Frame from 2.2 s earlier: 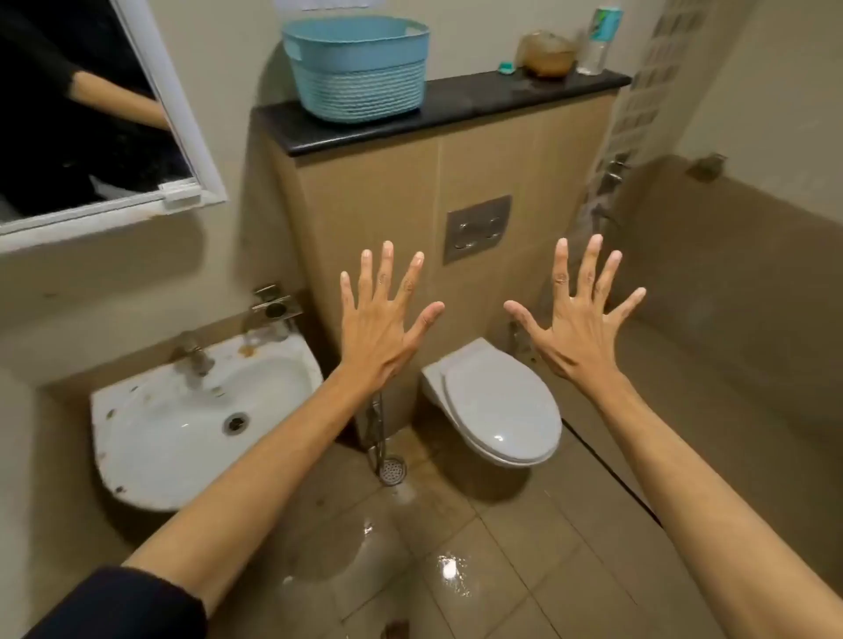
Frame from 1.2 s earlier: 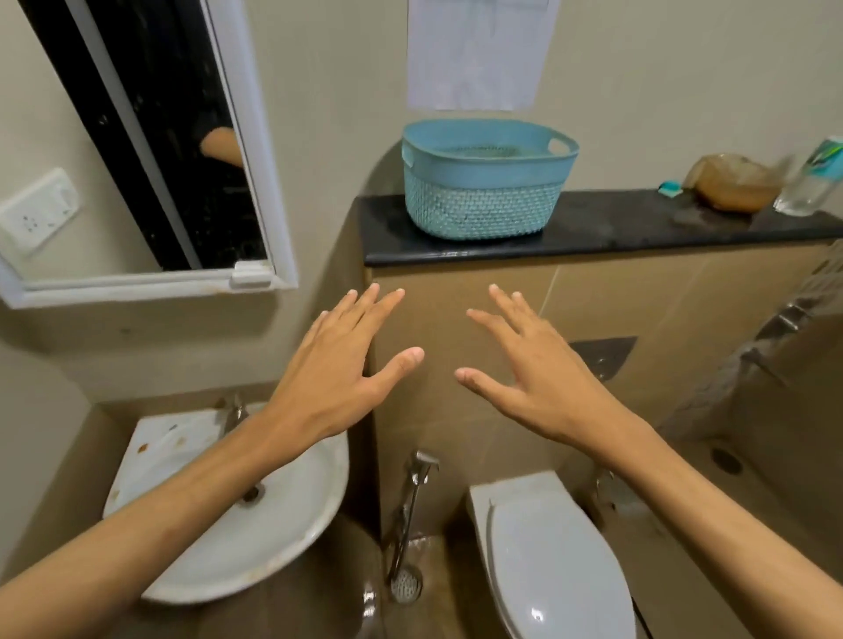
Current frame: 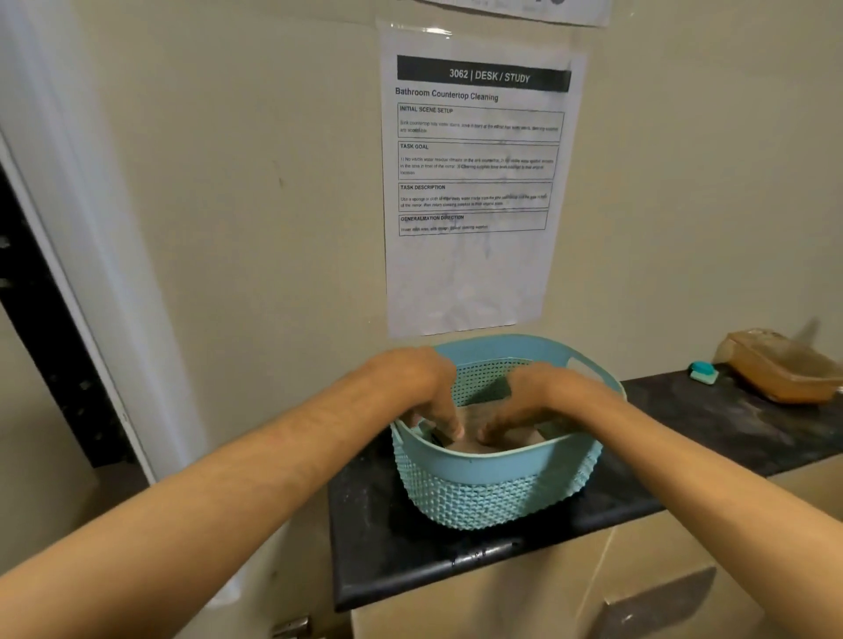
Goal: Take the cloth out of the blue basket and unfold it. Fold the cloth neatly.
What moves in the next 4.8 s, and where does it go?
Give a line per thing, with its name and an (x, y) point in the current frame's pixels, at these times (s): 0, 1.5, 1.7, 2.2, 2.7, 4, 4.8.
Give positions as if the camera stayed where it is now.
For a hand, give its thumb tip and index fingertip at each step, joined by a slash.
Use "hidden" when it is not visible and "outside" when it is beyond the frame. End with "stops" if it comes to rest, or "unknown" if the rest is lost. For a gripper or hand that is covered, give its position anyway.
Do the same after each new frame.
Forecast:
brown cloth with red stripe: (481, 428) outside outside outside outside outside outside
left hand: (463, 437)/(429, 417) outside outside outside outside outside outside
right hand: (481, 436)/(521, 424) outside outside outside outside outside outside

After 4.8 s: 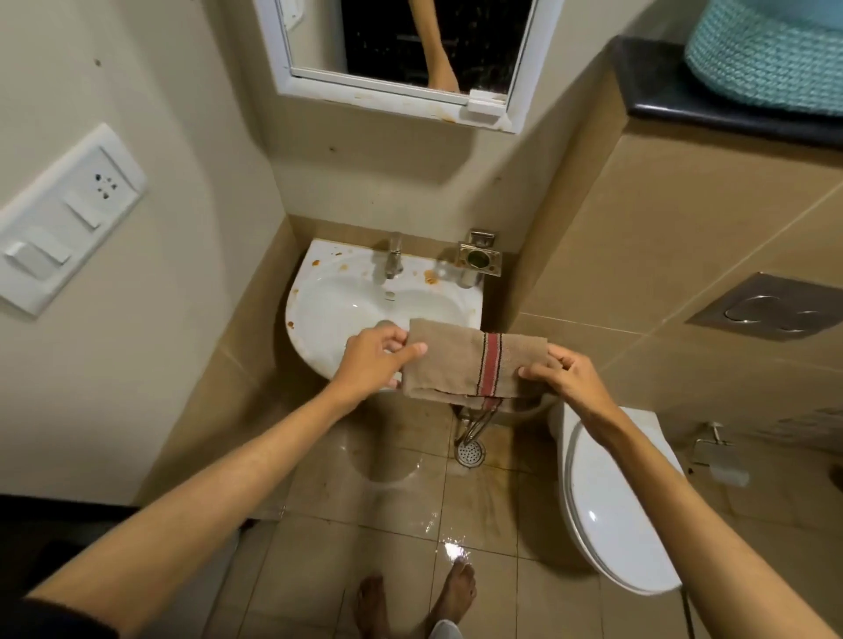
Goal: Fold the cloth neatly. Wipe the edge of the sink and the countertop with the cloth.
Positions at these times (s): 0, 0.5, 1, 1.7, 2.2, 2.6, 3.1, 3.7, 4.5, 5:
brown cloth with red stripe: (474, 362) (467, 377) (437, 360) (426, 375) (389, 342) (327, 306) (293, 274) (337, 245) (341, 254) (331, 261)
left hand: (424, 346)/(415, 346) (467, 395)/(459, 366) (441, 355)/(428, 357) (383, 337)/(384, 328) (360, 350)/(353, 330) (280, 311)/(286, 293) (266, 251)/(257, 253) (315, 244)/(307, 237) (339, 253)/(331, 236) (327, 264)/(315, 241)
right hand: (521, 370)/(517, 357) (458, 374)/(448, 363) (491, 338)/(467, 340) (455, 388)/(451, 376) (439, 324)/(435, 330) (385, 297)/(384, 303) (334, 278)/(331, 277) (341, 279)/(342, 271) (363, 274)/(355, 239) (349, 282)/(351, 253)

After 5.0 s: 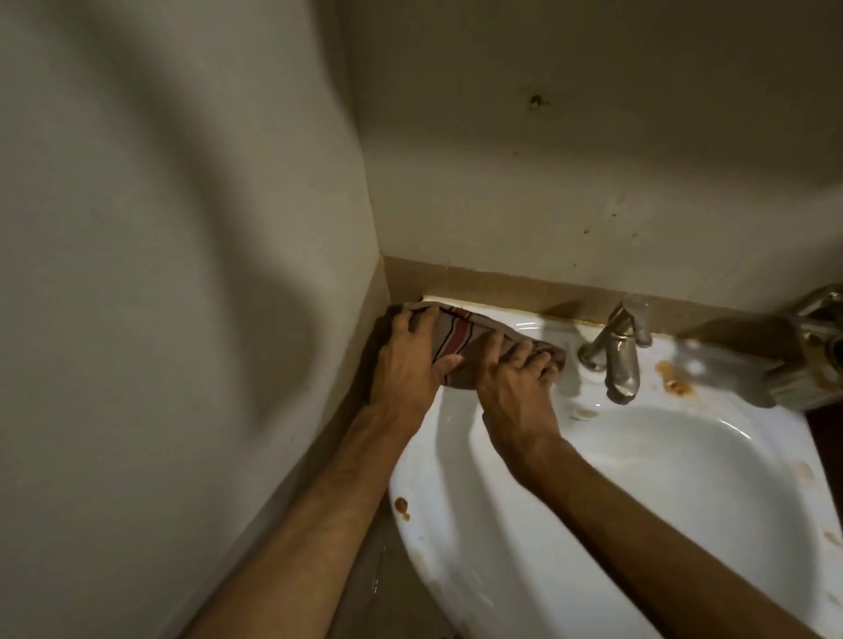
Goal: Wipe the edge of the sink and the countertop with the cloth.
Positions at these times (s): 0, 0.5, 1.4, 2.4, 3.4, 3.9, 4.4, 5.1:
brown cloth with red stripe: (466, 347) (393, 415) outside (532, 318) (465, 338) (466, 338) (413, 429) (483, 631)
left hand: (462, 354)/(433, 304) (399, 444)/(404, 438) outside (516, 339)/(508, 296) (459, 344)/(437, 326) (442, 341)/(405, 321) (414, 444)/(386, 421) outside/(487, 629)
right hand: (505, 390)/(508, 329) (403, 440)/(389, 417) outside (558, 384)/(557, 350) (510, 373)/(508, 324) (519, 365)/(495, 343) (450, 464)/(438, 457) (525, 630)/(490, 617)

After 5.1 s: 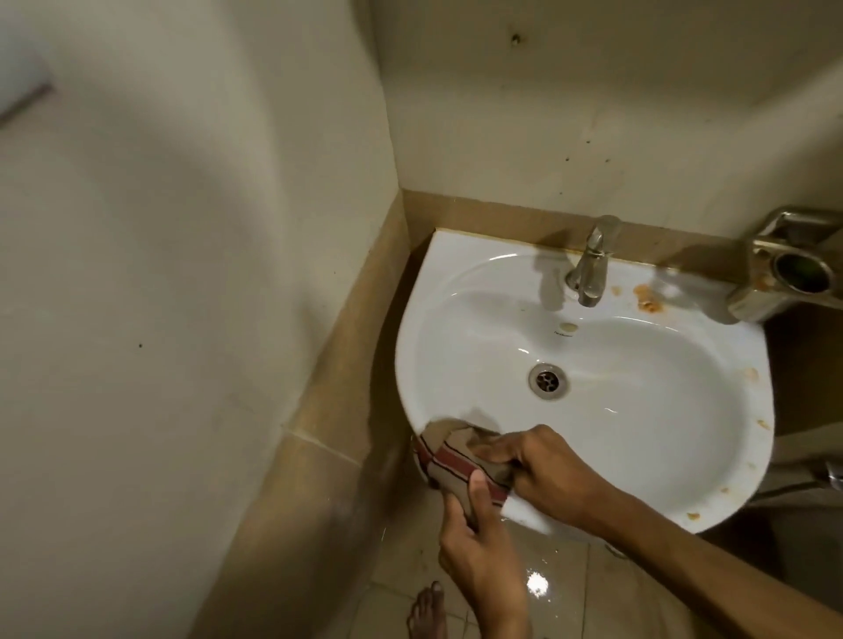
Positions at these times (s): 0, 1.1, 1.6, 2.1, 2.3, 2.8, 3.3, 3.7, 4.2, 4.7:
brown cloth with red stripe: (458, 461) (713, 312) (661, 304) (657, 296) (657, 300) (671, 300) (720, 318) (745, 338) (735, 331) (747, 341)
left hand: (472, 473)/(462, 461) (669, 326)/(689, 254) (641, 323)/(623, 268) (659, 317)/(650, 272) (657, 319)/(646, 266) (684, 318)/(647, 294) (738, 335)/(696, 294) (761, 359)/(743, 309) (744, 334)/(721, 295) (770, 348)/(760, 318)
right hand: (491, 465)/(466, 457) (738, 363)/(716, 302) (697, 405)/(694, 333) (699, 427)/(686, 356) (701, 426)/(687, 348) (728, 430)/(707, 358) (753, 389)/(786, 317) (794, 414)/(804, 340) (791, 383)/(793, 328) (778, 411)/(768, 362)

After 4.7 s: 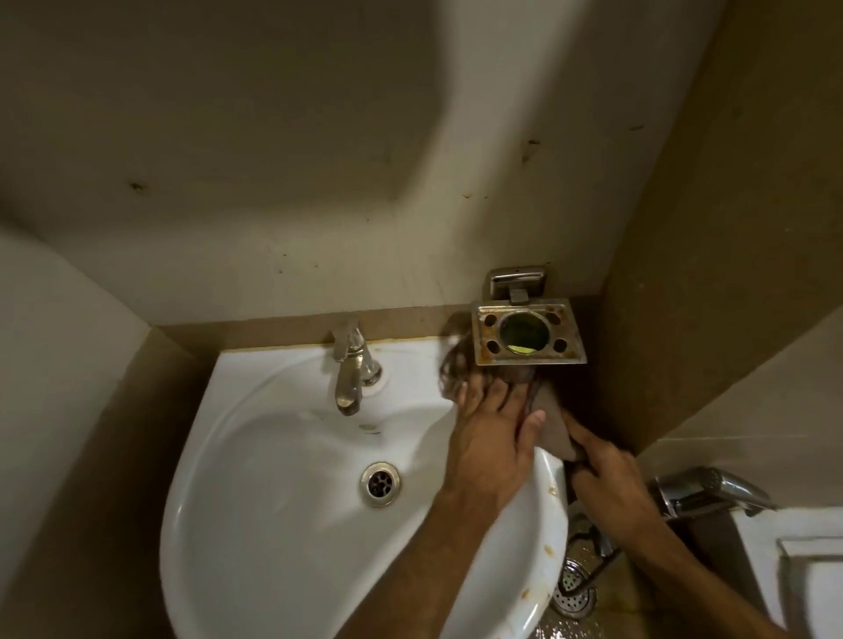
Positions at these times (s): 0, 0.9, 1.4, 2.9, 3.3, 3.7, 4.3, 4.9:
brown cloth with red stripe: (527, 399) (545, 465) (550, 524) outside outside outside outside (306, 592)
left hand: (536, 408)/(531, 373) (584, 506)/(559, 439) (576, 558)/(539, 476) outside outside outside outside (290, 558)/(303, 563)
right hand: (574, 465)/(556, 412) (576, 551)/(556, 493) (580, 595)/(571, 514) outside outside outside outside (378, 590)/(317, 530)

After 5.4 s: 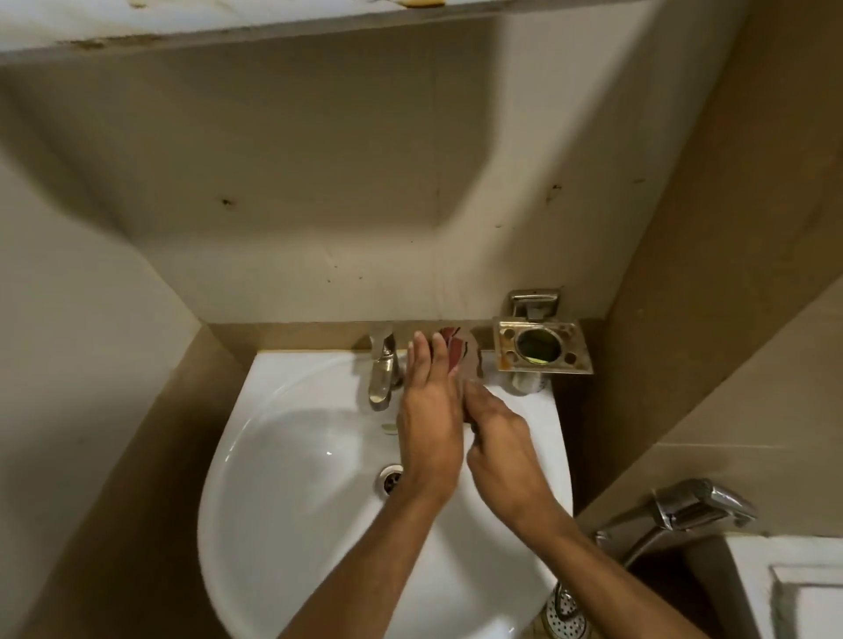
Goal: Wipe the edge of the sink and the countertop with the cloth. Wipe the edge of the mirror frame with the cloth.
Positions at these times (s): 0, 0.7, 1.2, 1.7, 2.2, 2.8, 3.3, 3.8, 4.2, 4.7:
brown cloth with red stripe: (456, 362) (495, 386) (546, 425) (549, 505) (475, 637) outside outside (129, 513) outside outside
left hand: (453, 369)/(442, 337) (506, 399)/(479, 359) (562, 434)/(538, 388) (570, 536)/(537, 485) outside/(471, 598) outside outside (58, 524)/(107, 514) outside/(94, 330) outside
right hand: (478, 434)/(457, 381) (540, 454)/(521, 388) (598, 492)/(586, 423) (598, 578)/(602, 488) outside outside (149, 636)/(191, 578) (173, 441)/(220, 384) outside (22, 146)/outside

